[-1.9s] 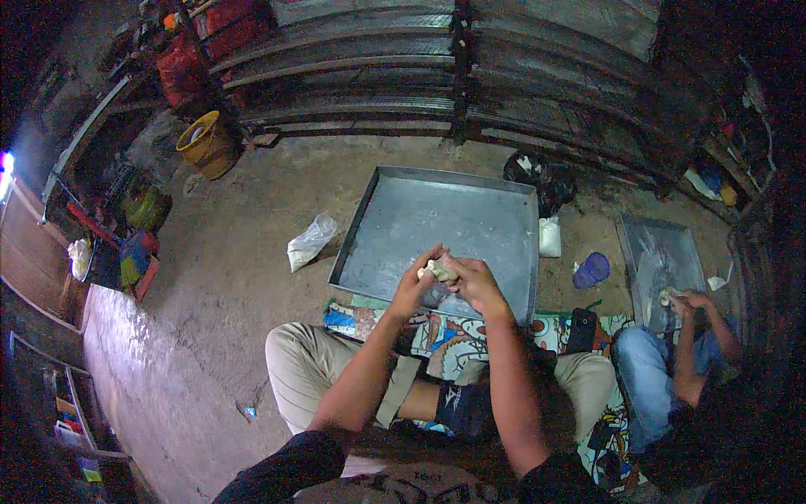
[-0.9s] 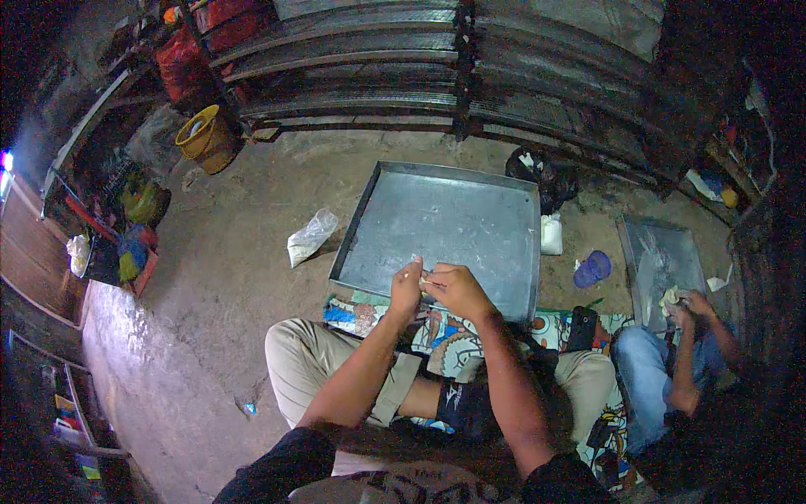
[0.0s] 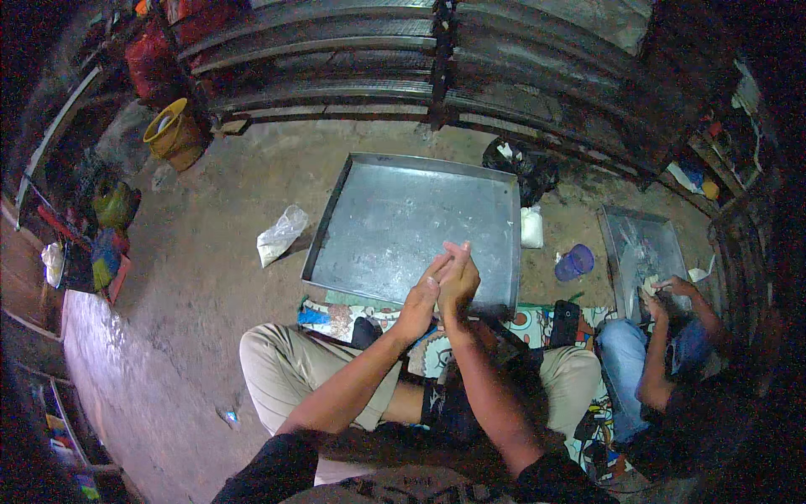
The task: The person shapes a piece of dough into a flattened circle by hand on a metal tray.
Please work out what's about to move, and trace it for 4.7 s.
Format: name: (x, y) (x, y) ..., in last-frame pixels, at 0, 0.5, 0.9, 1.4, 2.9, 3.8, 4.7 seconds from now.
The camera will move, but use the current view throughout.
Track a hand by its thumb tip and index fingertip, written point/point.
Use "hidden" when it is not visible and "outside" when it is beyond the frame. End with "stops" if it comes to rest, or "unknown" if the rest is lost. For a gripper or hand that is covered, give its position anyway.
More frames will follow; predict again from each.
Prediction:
piece of pale dough: (440, 287) (418, 281) (419, 281) (415, 282) (410, 273) (446, 279) (425, 259)
left hand: (433, 278)/(454, 264) (412, 262)/(415, 245) (416, 260)/(432, 269) (392, 248)/(413, 264) (391, 240)/(408, 249) (462, 288)/(439, 248) (435, 270)/(419, 256)
right hand: (466, 248)/(450, 247) (420, 244)/(423, 269) (423, 250)/(434, 231) (429, 250)/(413, 250) (431, 244)/(419, 233) (454, 241)/(438, 255) (445, 239)/(438, 255)

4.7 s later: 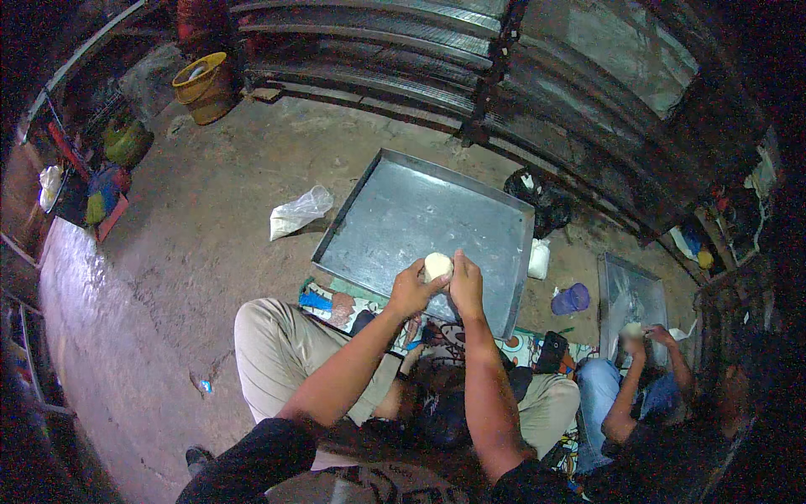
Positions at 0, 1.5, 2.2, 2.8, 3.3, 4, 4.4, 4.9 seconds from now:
piece of pale dough: (437, 266) (414, 280) (448, 281) (451, 280) (441, 272) (430, 275) (427, 270) (406, 252)
left hand: (446, 279)/(431, 262) (400, 243)/(414, 272) (452, 291)/(443, 284) (441, 271)/(441, 273) (440, 270)/(434, 280) (437, 268)/(429, 268) (421, 260)/(414, 263) (444, 266)/(451, 237)
right hand: (461, 251)/(449, 265) (432, 256)/(424, 262) (466, 243)/(461, 266) (481, 251)/(458, 260) (465, 246)/(451, 267) (447, 248)/(441, 260) (449, 242)/(445, 254) (468, 248)/(472, 259)

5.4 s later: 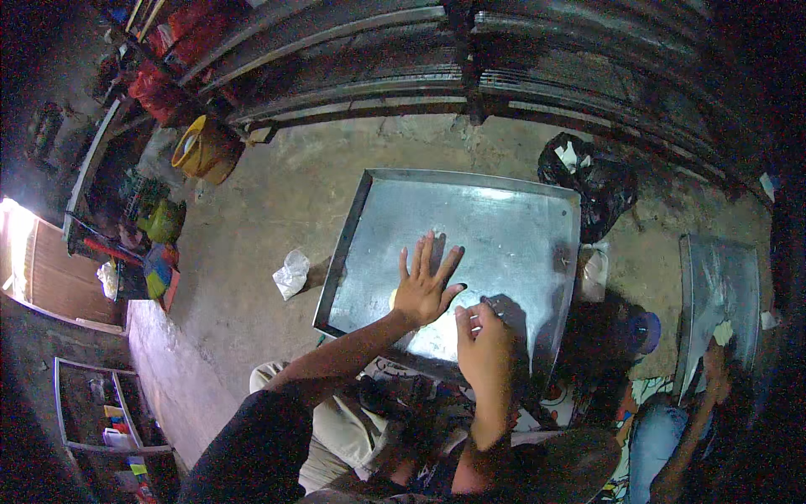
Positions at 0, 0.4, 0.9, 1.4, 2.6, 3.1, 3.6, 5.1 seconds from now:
piece of pale dough: (409, 300) (415, 303) (416, 292) (418, 291) (419, 298) (456, 327) (468, 308) (445, 302)
left hand: (458, 285)/(450, 248) (434, 256)/(413, 230) (447, 239)/(429, 214) (408, 225)/(407, 219) (401, 284)/(414, 284) (453, 308)/(452, 311) (459, 305)/(460, 301) (434, 292)/(443, 292)
right hand: (459, 310)/(470, 319) (453, 313)/(464, 322) (435, 325)/(450, 331) (425, 322)/(438, 312) (436, 294)/(442, 301) (465, 275)/(476, 294) (492, 268)/(488, 283) (478, 271)/(470, 283)

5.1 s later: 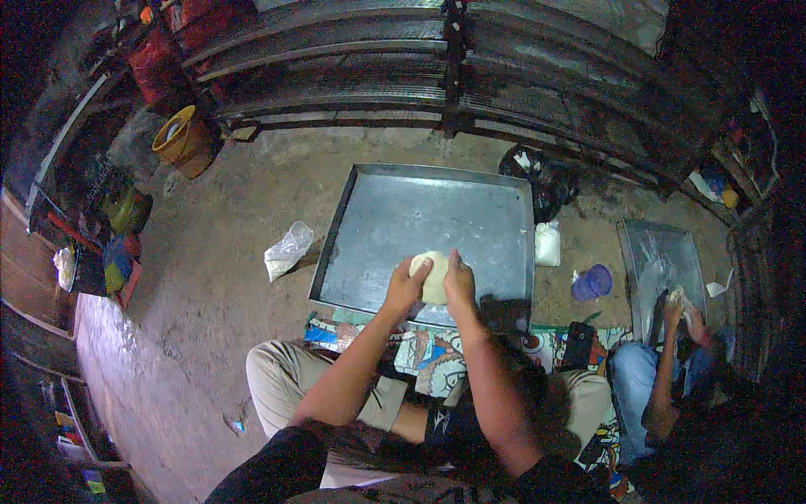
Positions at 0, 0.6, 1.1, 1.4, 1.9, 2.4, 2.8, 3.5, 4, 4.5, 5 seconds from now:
left hand: (427, 260)/(432, 264) (414, 258)/(422, 260) (407, 255)/(414, 264) (409, 255)/(419, 259) (423, 260)/(420, 266) (414, 251)/(423, 263) (421, 261)/(418, 267) (400, 252)/(404, 271) (424, 262)/(418, 277) (404, 251)/(412, 263) (422, 264)/(416, 266)
right hand: (457, 250)/(447, 266) (433, 256)/(430, 262) (425, 263)/(427, 269) (436, 256)/(436, 261) (436, 261)/(435, 261) (433, 265)/(431, 261) (430, 264)/(433, 261) (418, 265)/(418, 275) (430, 259)/(428, 270) (434, 258)/(436, 266) (441, 258)/(441, 254)

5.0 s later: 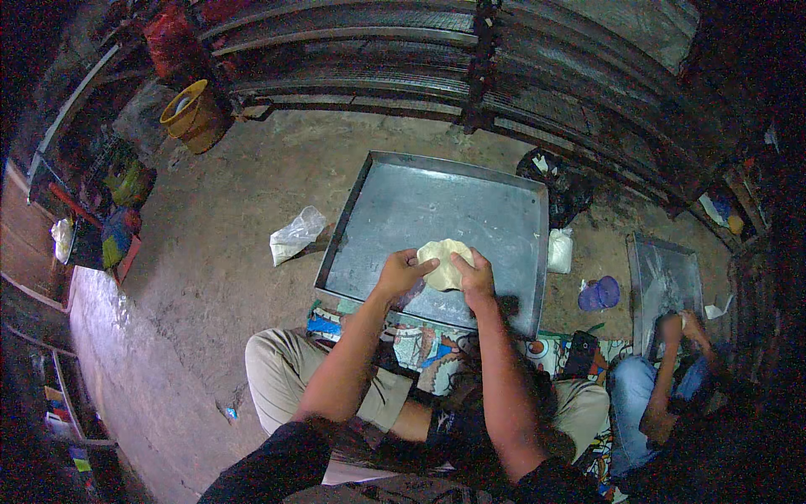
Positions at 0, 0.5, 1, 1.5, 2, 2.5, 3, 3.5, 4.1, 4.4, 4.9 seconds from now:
left hand: (435, 259)/(428, 261) (419, 243)/(415, 252) (401, 234)/(391, 231) (471, 234)/(451, 265) (454, 239)/(449, 251) (376, 246)/(374, 246) (338, 251)/(336, 248) (385, 285)/(380, 280) (431, 297)/(427, 264) (448, 287)/(440, 252) (449, 291)/(442, 254)
right hand: (454, 255)/(454, 251) (458, 254)/(449, 257) (459, 262)/(465, 261) (470, 263)/(479, 267) (466, 276)/(475, 280) (437, 276)/(448, 256) (432, 284)/(442, 257) (457, 266)/(455, 260) (458, 266)/(459, 260) (584, 261)/(617, 258) (581, 287)/(619, 289)

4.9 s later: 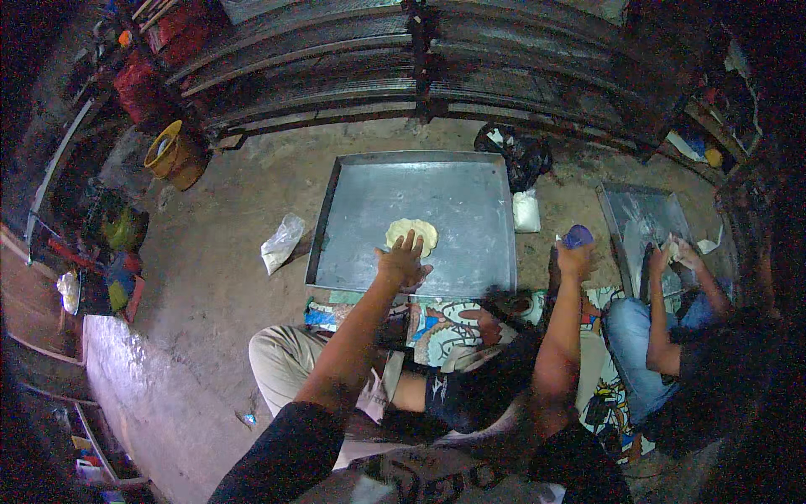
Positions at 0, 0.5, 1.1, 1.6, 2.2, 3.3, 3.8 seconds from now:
left hand: (431, 269)/(418, 237) (432, 269)/(421, 239) (428, 257)/(413, 234) (412, 237)/(409, 221) (414, 235)/(412, 224) (403, 240)/(389, 236) (394, 264)/(400, 253)
right hand: (558, 242)/(597, 237) (548, 227)/(588, 216) (573, 248)/(607, 247) (439, 243)/(451, 227) (424, 234)/(432, 224) (428, 242)/(440, 234) (422, 267)/(418, 253)

